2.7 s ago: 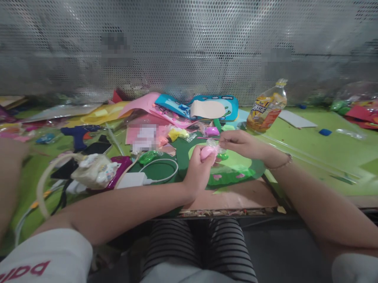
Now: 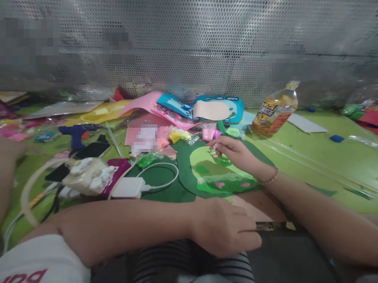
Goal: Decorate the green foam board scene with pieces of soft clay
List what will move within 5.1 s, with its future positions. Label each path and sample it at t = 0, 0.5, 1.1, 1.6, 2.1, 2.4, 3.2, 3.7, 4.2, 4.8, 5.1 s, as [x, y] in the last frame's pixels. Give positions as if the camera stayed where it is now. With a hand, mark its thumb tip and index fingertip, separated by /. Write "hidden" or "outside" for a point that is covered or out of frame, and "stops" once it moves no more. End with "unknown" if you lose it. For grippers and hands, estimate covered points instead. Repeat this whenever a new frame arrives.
left hand: [253, 244]/[248, 240] [250, 245]/[246, 241] [250, 246]/[247, 242] [249, 246]/[245, 244] [250, 244]/[246, 242] [249, 245]/[245, 239] [245, 240]/[245, 236] [245, 241]/[244, 236] [246, 230]/[250, 217] [229, 230]/[230, 194] [235, 234]/[233, 194]
right hand: [216, 146]/[209, 148] [214, 149]/[217, 152] [217, 167]/[218, 170] [218, 168]/[217, 171] [219, 164]/[220, 166] [239, 134]/[236, 137] [228, 143]/[220, 143] [224, 142]/[227, 142] [224, 141]/[228, 142] [211, 155]/[208, 158] [204, 168]/[207, 169]

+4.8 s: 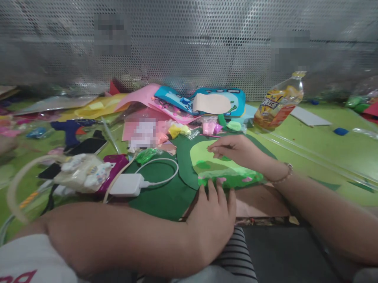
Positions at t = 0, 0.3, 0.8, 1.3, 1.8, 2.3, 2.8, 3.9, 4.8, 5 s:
left hand: [231, 225]/[231, 189] [237, 229]/[235, 189] [255, 240]/[238, 183] [250, 233]/[239, 189] stops
right hand: [212, 150]/[209, 153] [205, 163]/[208, 164] [208, 156]/[207, 157] [212, 158]/[204, 159] [212, 159]/[203, 165] [212, 159]/[203, 165] [212, 160]/[203, 164] [219, 163]/[205, 170] [216, 147]/[213, 153] [217, 146]/[215, 151]

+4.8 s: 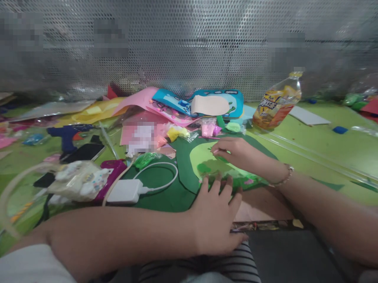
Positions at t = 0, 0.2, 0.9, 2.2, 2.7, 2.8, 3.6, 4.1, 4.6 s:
small plastic bag of light pink clay: [208, 128] [208, 128] [206, 129] [221, 170] [215, 174] [215, 174] [220, 173] [222, 179] [221, 175]
left hand: [253, 239]/[242, 191] [254, 238]/[242, 190] [254, 241]/[243, 190] [217, 153]/[225, 153] [204, 152]/[224, 162] [205, 153]/[222, 161] [218, 157]/[227, 160] [222, 159]/[222, 176] [220, 157]/[225, 171]
right hand: [216, 150]/[213, 155] [217, 148]/[215, 154] [214, 124]/[218, 128] [224, 154]/[222, 143] [223, 159]/[220, 148] [224, 158]/[221, 150] [226, 165]/[218, 162] [225, 175]/[222, 180] [224, 169]/[220, 171]

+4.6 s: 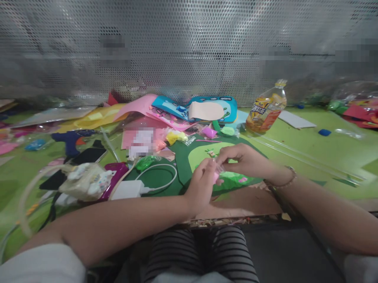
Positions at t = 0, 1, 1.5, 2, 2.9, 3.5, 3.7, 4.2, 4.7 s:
small plastic bag of light pink clay: [216, 174] [215, 169] [216, 170] [216, 170] [227, 134] [226, 139] stops
tiny piece of pink clay: hidden [224, 146] [222, 149] hidden hidden hidden hidden [208, 160] [208, 160]
left hand: [215, 158]/[220, 170] [206, 156]/[218, 166] [207, 157]/[219, 166] [206, 157]/[219, 167] [252, 227]/[255, 193] [233, 213]/[242, 198] stops
right hand: [219, 168]/[216, 171] [224, 144]/[221, 143] [220, 151]/[221, 150] [220, 157]/[221, 154] [235, 127]/[236, 126] [234, 128]/[232, 134] [228, 132]/[225, 132] [209, 162]/[207, 163] [209, 161]/[208, 163]

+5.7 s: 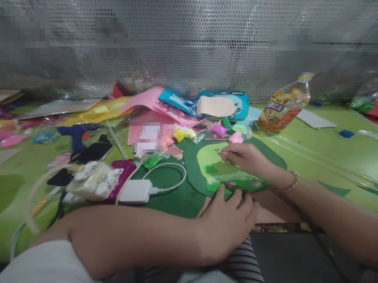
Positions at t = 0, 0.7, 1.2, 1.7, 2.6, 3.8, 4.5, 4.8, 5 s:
tiny piece of pink clay: [222, 155] [216, 164] [213, 164] stops
right hand: [222, 154]/[220, 159] [220, 164]/[217, 167] [222, 163]/[212, 167] [223, 167]/[210, 167] [223, 168]/[210, 167] [226, 174]/[211, 171] [227, 174]/[212, 170] [228, 168]/[213, 166] [233, 141]/[223, 140]

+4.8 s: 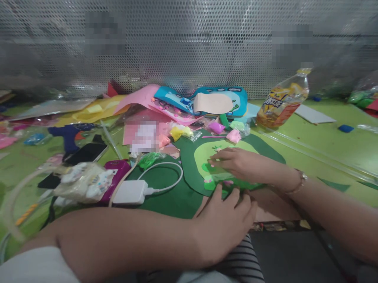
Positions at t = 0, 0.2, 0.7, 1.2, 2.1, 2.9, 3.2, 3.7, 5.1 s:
thin pink sculpting tool: [213, 137] [213, 137] [212, 135] [223, 132] [235, 140] [221, 153] [221, 155] [220, 155] [219, 150]
right hand: [226, 166]/[210, 165] [231, 138]/[221, 138] [222, 136]/[217, 135] [225, 134]/[222, 135] [228, 141]/[219, 147] [219, 154]/[219, 154] [219, 154]/[219, 155] [219, 156]/[219, 157] [219, 150]/[217, 140]

